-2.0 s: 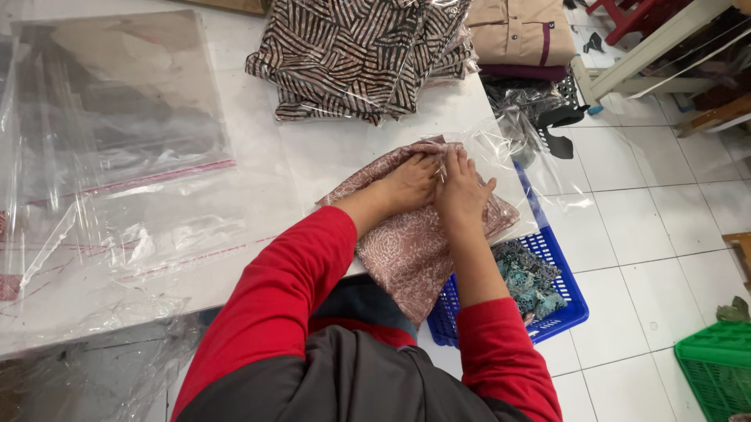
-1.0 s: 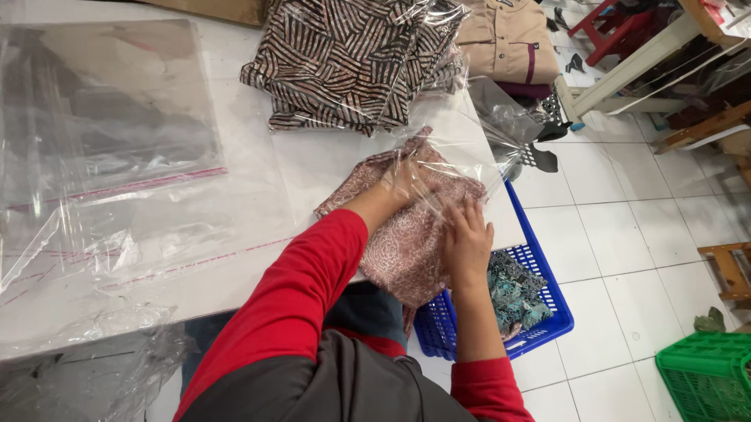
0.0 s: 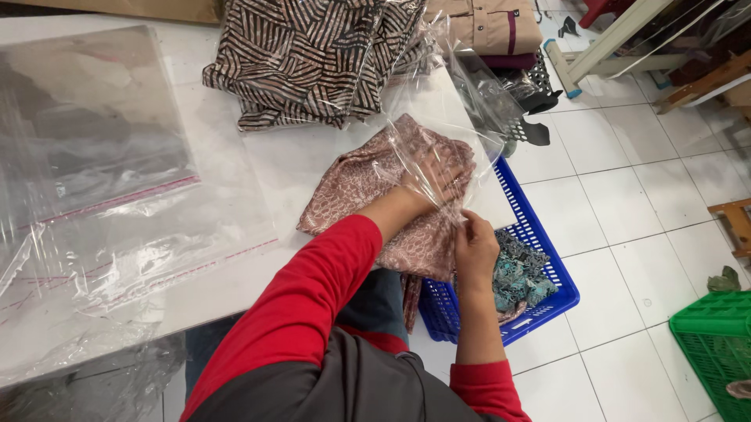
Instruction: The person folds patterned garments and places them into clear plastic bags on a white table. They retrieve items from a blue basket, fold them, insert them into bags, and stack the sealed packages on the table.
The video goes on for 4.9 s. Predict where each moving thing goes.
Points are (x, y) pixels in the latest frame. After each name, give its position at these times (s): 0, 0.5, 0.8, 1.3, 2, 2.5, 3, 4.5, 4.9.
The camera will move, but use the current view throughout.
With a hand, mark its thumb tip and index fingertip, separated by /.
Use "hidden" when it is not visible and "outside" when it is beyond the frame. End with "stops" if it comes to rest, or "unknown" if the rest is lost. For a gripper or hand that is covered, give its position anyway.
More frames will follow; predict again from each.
pink patterned garment: (394, 199) (399, 197) (395, 196) (407, 196) (421, 194) (411, 199) (387, 207) (387, 225) (379, 221)
clear plastic bag: (446, 123) (453, 127) (430, 122) (429, 124) (437, 122) (419, 150) (397, 156) (430, 193) (425, 176)
left hand: (458, 193)/(459, 165) (405, 215)/(412, 193) (351, 171)/(342, 139) (379, 167)/(380, 147) (394, 149)/(394, 146) (373, 185)/(374, 184) (343, 203)/(346, 200) (412, 193)/(417, 161) (408, 202)/(405, 170)
right hand: (458, 226)/(464, 213) (455, 231)/(468, 218) (456, 243)/(475, 231) (392, 203)/(400, 191) (404, 168)/(417, 170) (404, 162)/(420, 143) (364, 166)/(387, 130) (402, 256)/(403, 238) (411, 265)/(410, 247)

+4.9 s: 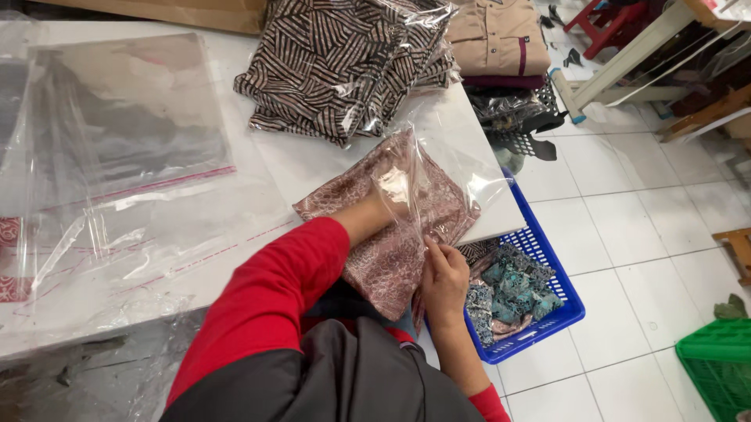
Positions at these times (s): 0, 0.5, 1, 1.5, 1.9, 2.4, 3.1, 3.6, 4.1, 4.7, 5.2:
pink patterned garment: (393, 218) (390, 213) (385, 210) (383, 212) (381, 212) (390, 207) (395, 206) (419, 197) (452, 225) (429, 359) (479, 343)
clear plastic bag: (440, 170) (434, 164) (428, 160) (429, 163) (433, 166) (435, 174) (427, 177) (442, 160) (466, 190) (444, 372) (500, 341)
left hand: (421, 199)/(419, 169) (437, 205)/(442, 179) (431, 214)/(437, 188) (445, 219)/(452, 194) (453, 231)/(465, 207) (463, 233)/(479, 208) (460, 243)/(473, 207) (368, 193)/(376, 164) (407, 186)/(408, 176) (394, 317)/(400, 317) (443, 278)/(448, 271)
right hand: (426, 256)/(425, 238) (436, 259)/(435, 242) (441, 255)/(444, 240) (443, 253)/(445, 242) (446, 254)/(451, 238) (440, 260)/(444, 248) (480, 197)/(502, 188) (448, 268)/(477, 245) (528, 249)/(540, 241) (494, 407)/(497, 411) (615, 385)/(609, 387)

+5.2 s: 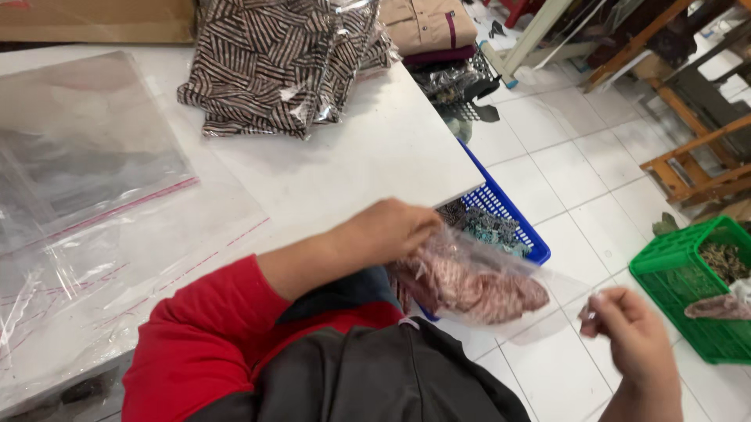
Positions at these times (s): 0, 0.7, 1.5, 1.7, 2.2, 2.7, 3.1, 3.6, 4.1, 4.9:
pink patterned garment: (472, 287) (430, 137) (413, 159) (437, 132) (444, 88) (372, 178) (364, 183) (361, 176) (363, 181) (351, 178)
clear plastic bag: (490, 281) (414, 154) (405, 179) (434, 147) (445, 94) (370, 185) (362, 189) (361, 181) (363, 183) (353, 178)
left hand: (428, 231)/(432, 225) (316, 151)/(315, 146) (373, 123)/(364, 115) (386, 91)/(379, 71) (373, 35)/outside (332, 191)/(328, 162) (319, 189)/(317, 161) (342, 253)/(348, 224) (334, 233)/(339, 201) (392, 218)/(399, 192)
right hand: (596, 300)/(592, 304) (617, 220)/(610, 206) (456, 130)/(457, 124) (499, 105)/(505, 93) (554, 75)/(571, 50) (391, 243)/(391, 207) (352, 258)/(354, 221) (357, 219)/(355, 210) (352, 220)/(351, 193) (349, 227)/(345, 212)

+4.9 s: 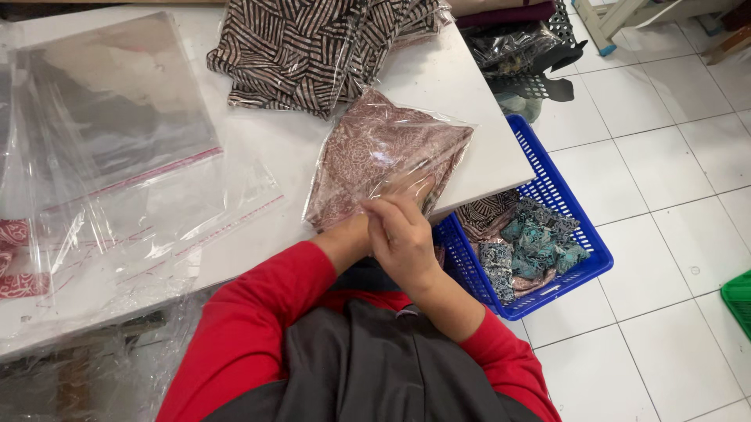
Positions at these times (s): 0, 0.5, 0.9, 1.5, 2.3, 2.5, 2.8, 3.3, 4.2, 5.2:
pink patterned garment: (383, 164) (390, 170) (398, 156) (388, 187) (382, 187) (384, 188) (385, 191) (391, 190) (396, 188) (426, 174)
clear plastic bag: (383, 166) (390, 171) (400, 157) (387, 192) (380, 194) (382, 195) (382, 199) (388, 197) (394, 193) (425, 180)
left hand: (422, 211)/(432, 184) (438, 166)/(436, 150) (437, 162)/(438, 146) (432, 155)/(435, 140) (447, 170)/(459, 147) (426, 175)/(445, 150) (412, 172)/(408, 141) (431, 189)/(434, 167) (446, 214)/(458, 178) (406, 287)/(419, 249)
right hand: (371, 221)/(366, 206) (454, 171)/(460, 162) (402, 219)/(405, 205) (470, 162)/(475, 155) (463, 156)/(465, 156) (460, 162)/(464, 157) (461, 163)/(467, 158) (462, 160)/(470, 152) (468, 156)/(478, 147) (497, 131)/(514, 121)

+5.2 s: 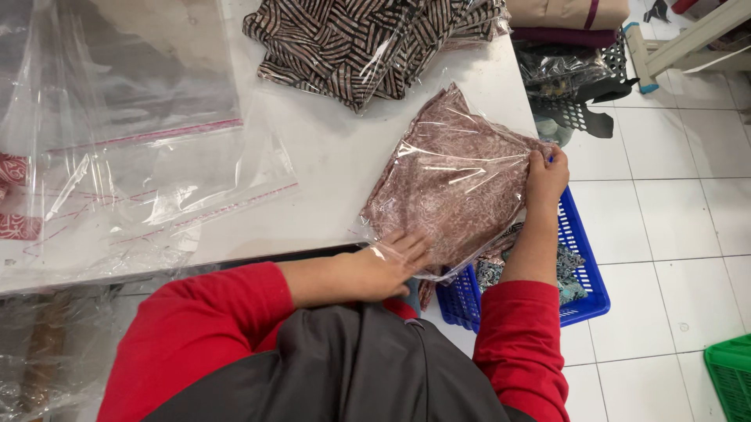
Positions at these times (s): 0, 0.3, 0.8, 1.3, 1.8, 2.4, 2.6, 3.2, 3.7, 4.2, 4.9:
pink patterned garment: (452, 182) (454, 176) (456, 178) (454, 179) (469, 159) (457, 169) (453, 170) (446, 182) (446, 178) (451, 181) (459, 187)
clear plastic bag: (449, 188) (450, 182) (451, 181) (449, 181) (467, 162) (457, 171) (453, 172) (444, 184) (443, 180) (448, 183) (456, 189)
left hand: (410, 296)/(431, 260) (410, 161)/(405, 141) (416, 145)/(403, 118) (400, 144)/(398, 123) (393, 157)/(398, 135) (408, 219)/(421, 202) (441, 206)/(452, 191) (449, 174)/(447, 139) (461, 158)/(460, 123) (459, 158)/(461, 125) (390, 229)/(389, 212)
right hand: (534, 151)/(553, 144) (535, 155)/(570, 136) (507, 164)/(533, 143) (513, 164)/(540, 144) (410, 219)/(422, 176) (423, 200)/(422, 185) (405, 212)/(403, 190) (466, 211)/(495, 187) (459, 217)/(491, 188) (470, 228)/(497, 198) (507, 191)/(535, 176)

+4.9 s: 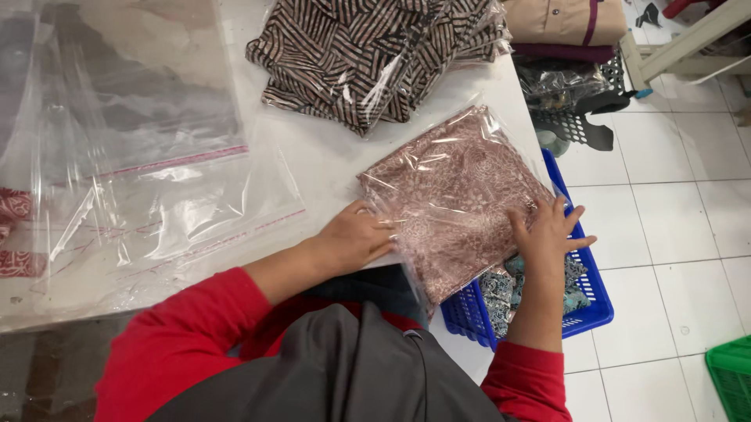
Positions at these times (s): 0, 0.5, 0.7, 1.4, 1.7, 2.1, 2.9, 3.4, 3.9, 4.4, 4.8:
pink patterned garment: (458, 202) (439, 184) (511, 132) (468, 172) (474, 181) (541, 132) (462, 166) stops
clear plastic bag: (455, 204) (439, 184) (511, 135) (465, 178) (471, 186) (549, 133) (459, 171) (459, 173) (458, 172) (450, 169) (451, 172)
left hand: (390, 247)/(388, 229) (398, 213)/(376, 151) (411, 196)/(425, 165) (378, 197)/(387, 174) (400, 177)/(407, 153) (523, 39)/(529, 11) (395, 235)/(394, 233) (397, 234)/(400, 226) (452, 185)/(462, 155) (461, 163)/(466, 132) (461, 164)/(462, 131)
right hand: (506, 205)/(533, 188) (456, 122)/(454, 117) (558, 201)/(583, 177) (497, 260)/(509, 245) (538, 245)/(543, 236) (741, 157)/(739, 145) (416, 215)/(428, 180) (425, 213)/(432, 182) (434, 193)/(441, 172) (420, 207)/(424, 179) (411, 204)/(416, 180)

